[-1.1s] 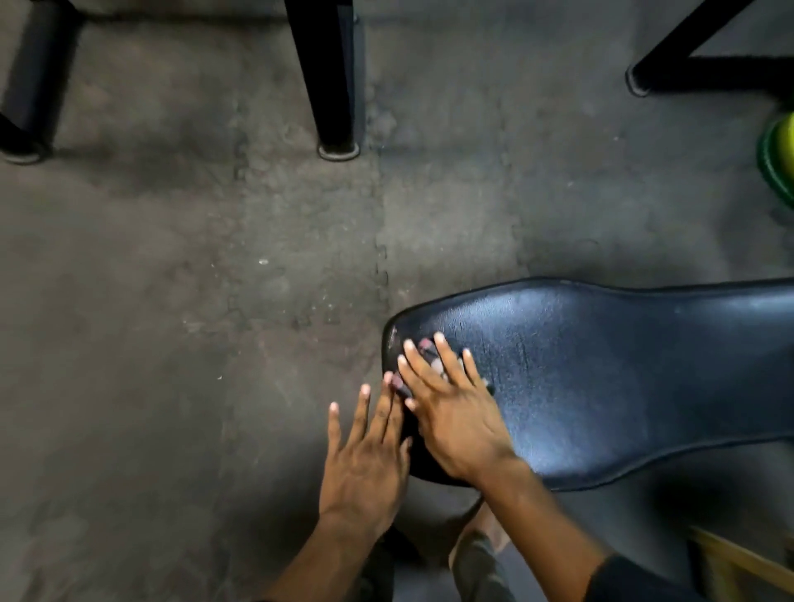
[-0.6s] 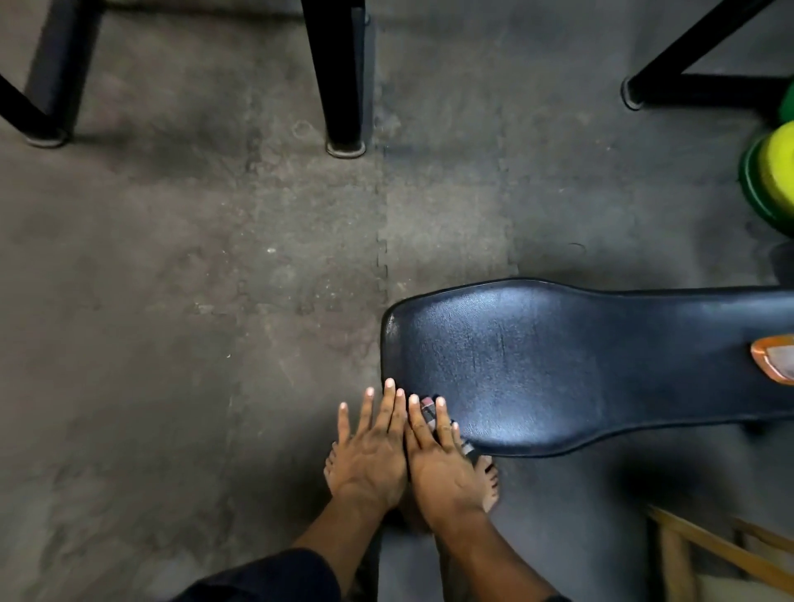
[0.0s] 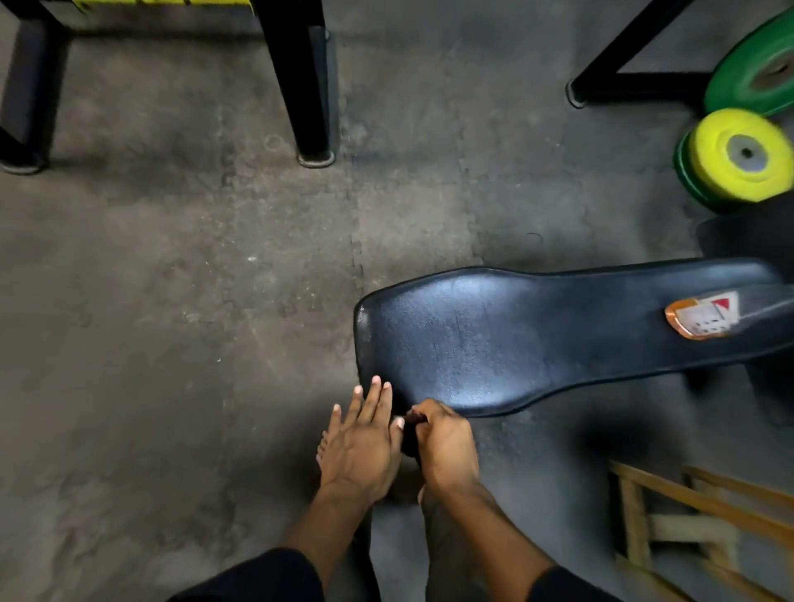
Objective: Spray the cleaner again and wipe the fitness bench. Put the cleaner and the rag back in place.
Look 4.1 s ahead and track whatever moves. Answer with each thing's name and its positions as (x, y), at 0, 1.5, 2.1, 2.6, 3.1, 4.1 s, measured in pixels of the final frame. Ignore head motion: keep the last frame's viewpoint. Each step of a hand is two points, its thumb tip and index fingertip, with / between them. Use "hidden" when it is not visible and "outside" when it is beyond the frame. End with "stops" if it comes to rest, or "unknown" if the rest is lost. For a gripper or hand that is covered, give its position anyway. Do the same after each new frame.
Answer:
checkered cloth rag: (414, 428) outside outside outside outside outside
spray bottle with blue nozzle: (722, 312) (722, 312) (722, 312) (711, 305) outside outside
left hand: (396, 415)/(386, 378) outside/(789, 397) outside/(784, 281) outside outside outside
right hand: (421, 425)/(413, 418) outside outside outside outside outside

